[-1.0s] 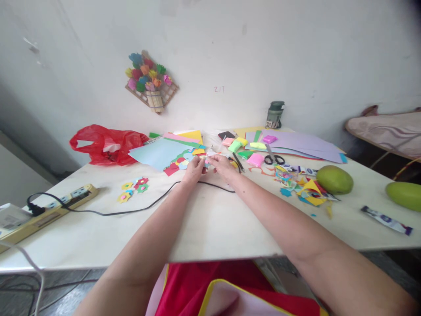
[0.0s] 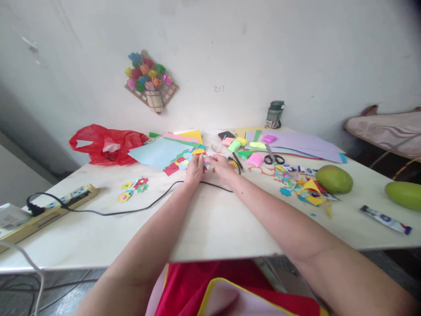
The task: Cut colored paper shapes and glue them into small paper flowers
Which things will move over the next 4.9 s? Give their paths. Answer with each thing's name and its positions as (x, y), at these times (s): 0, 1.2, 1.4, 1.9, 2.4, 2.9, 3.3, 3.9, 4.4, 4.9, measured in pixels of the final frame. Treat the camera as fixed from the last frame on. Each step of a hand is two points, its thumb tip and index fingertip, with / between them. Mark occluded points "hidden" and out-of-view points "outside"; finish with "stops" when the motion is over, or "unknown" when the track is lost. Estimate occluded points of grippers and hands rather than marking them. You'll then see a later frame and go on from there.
small blue and red paper flower: (205, 164) (204, 163) (204, 163) (206, 162) (207, 162) (207, 163) (207, 162) (201, 160) (167, 169) (156, 174)
left hand: (204, 155)/(202, 163) (204, 155)/(201, 164) (205, 155)/(203, 165) (204, 157)/(202, 166) (205, 158)/(204, 166) (205, 158)/(205, 166) (206, 159)/(205, 167) (198, 157)/(195, 164) (168, 169)/(162, 171) (140, 170)/(142, 169)
right hand: (206, 158)/(207, 162) (204, 160)/(205, 162) (205, 160)/(207, 162) (206, 159)/(207, 163) (207, 160)/(210, 164) (207, 159)/(209, 163) (208, 159)/(210, 163) (207, 155)/(208, 162) (202, 163)/(201, 167) (193, 177)/(190, 174)

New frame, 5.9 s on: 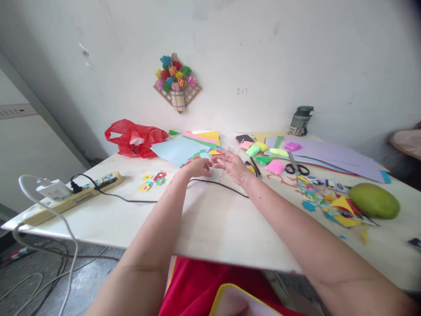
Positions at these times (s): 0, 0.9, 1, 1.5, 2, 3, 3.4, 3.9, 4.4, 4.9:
left hand: (210, 174)/(211, 170) (218, 162)/(213, 161) (219, 161)/(214, 160) (222, 161)/(219, 162) (223, 159)/(218, 163) (223, 159)/(218, 163) (224, 161)/(217, 166) (224, 159)/(219, 165) stops
right hand: (217, 161)/(215, 151) (225, 155)/(223, 159) (221, 158)/(220, 162) (225, 165)/(224, 163) stops

